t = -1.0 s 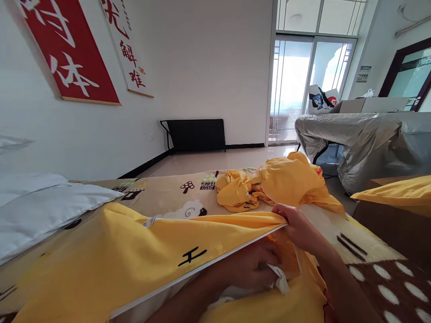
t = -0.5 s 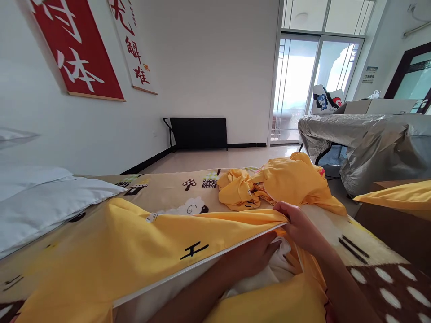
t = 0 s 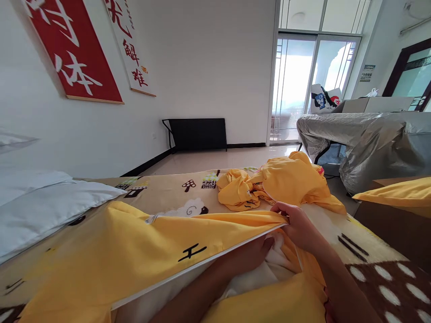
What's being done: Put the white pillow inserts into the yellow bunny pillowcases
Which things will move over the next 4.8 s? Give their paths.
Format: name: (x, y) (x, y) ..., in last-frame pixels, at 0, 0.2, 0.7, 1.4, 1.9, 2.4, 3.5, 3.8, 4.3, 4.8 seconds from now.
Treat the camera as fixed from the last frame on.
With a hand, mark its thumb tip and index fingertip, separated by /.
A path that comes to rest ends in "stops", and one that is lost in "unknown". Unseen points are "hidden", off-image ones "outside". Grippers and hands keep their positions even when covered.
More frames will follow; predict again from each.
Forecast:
left hand: (274, 240)/(277, 222) (274, 237)/(277, 218) (274, 238)/(276, 221) (275, 245)/(277, 238) (273, 243)/(274, 238) (273, 244)/(273, 237) (273, 243)/(279, 231) (274, 246)/(280, 231) (273, 244)/(279, 238) (272, 245)/(278, 232)
right hand: (280, 224)/(271, 220) (285, 224)/(273, 216) (282, 225)/(270, 216) (276, 233)/(268, 230) (284, 230)/(271, 225) (280, 232)/(269, 226) (281, 230)/(269, 218) (284, 227)/(270, 216) (280, 231)/(267, 226) (279, 229)/(264, 220)

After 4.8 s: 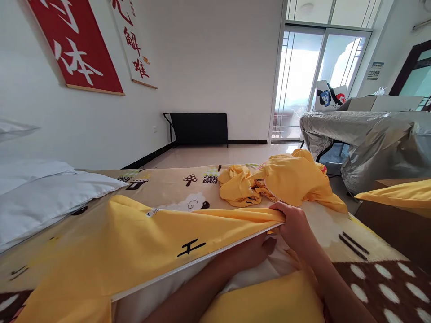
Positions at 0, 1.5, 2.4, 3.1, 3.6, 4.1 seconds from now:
white pillow insert: (246, 278) (185, 279) (250, 275) stops
left hand: (274, 241)/(281, 228) (277, 253)/(291, 240) (275, 235)/(282, 230) (277, 233)/(275, 229) (269, 231)/(271, 220) (270, 232)/(273, 223)
right hand: (282, 226)/(267, 216) (276, 226)/(266, 219) (272, 224)/(267, 215) (269, 223)/(266, 217) (272, 227)/(265, 219) (280, 230)/(281, 228)

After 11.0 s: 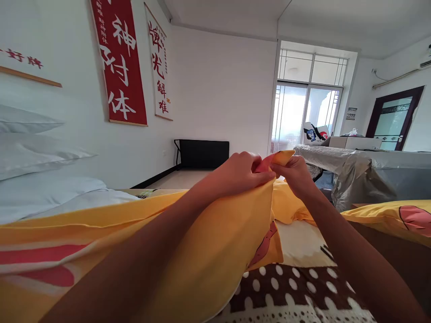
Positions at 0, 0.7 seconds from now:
left hand: (272, 174)/(258, 181) (268, 172)/(253, 174)
right hand: (268, 166)/(267, 169) (264, 201)/(263, 207)

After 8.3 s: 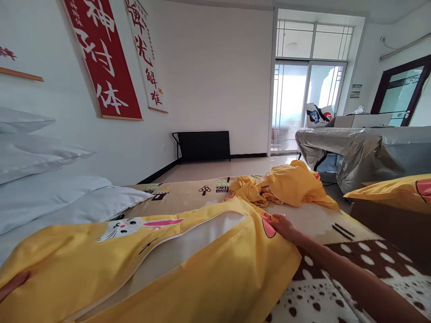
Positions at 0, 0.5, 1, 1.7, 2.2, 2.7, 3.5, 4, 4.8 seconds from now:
yellow bunny pillowcase: (175, 283) (182, 288) (183, 278) (196, 264) (197, 264) (189, 260) (197, 232) (185, 235) (197, 238)
white pillow insert: (172, 253) (177, 264) (179, 264) (185, 259) (177, 265) (190, 253) (203, 256) (202, 266) (211, 259)
right hand: (267, 222)/(270, 226) (282, 236)/(284, 237) (292, 248)/(292, 242) (267, 247)/(264, 230) (293, 247)/(283, 235) (234, 274)/(233, 246) (279, 279)/(284, 273) (263, 251)/(259, 241) (297, 253)/(293, 255)

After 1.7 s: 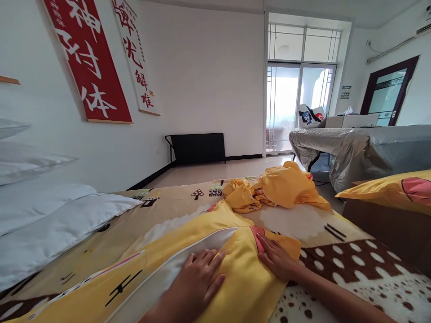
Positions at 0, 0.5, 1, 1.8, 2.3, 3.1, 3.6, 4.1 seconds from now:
yellow bunny pillowcase: (182, 278) (184, 277) (171, 275) (183, 243) (171, 247) (184, 249) (192, 246) (194, 249)
white pillow insert: (165, 276) (156, 283) (171, 269) (189, 269) (185, 281) (199, 272) stops
left hand: (224, 275)/(228, 256) (214, 271)/(212, 256) (212, 307)/(214, 276) (251, 273)/(249, 277) (261, 309)/(271, 294) (270, 273)/(272, 277) unknown
right hand: (259, 254)/(256, 235) (285, 252)/(276, 239) (221, 287)/(221, 256) (269, 290)/(275, 282) (254, 259)/(250, 249) (289, 259)/(285, 261) (285, 256)/(278, 250) (284, 260)/(276, 246)

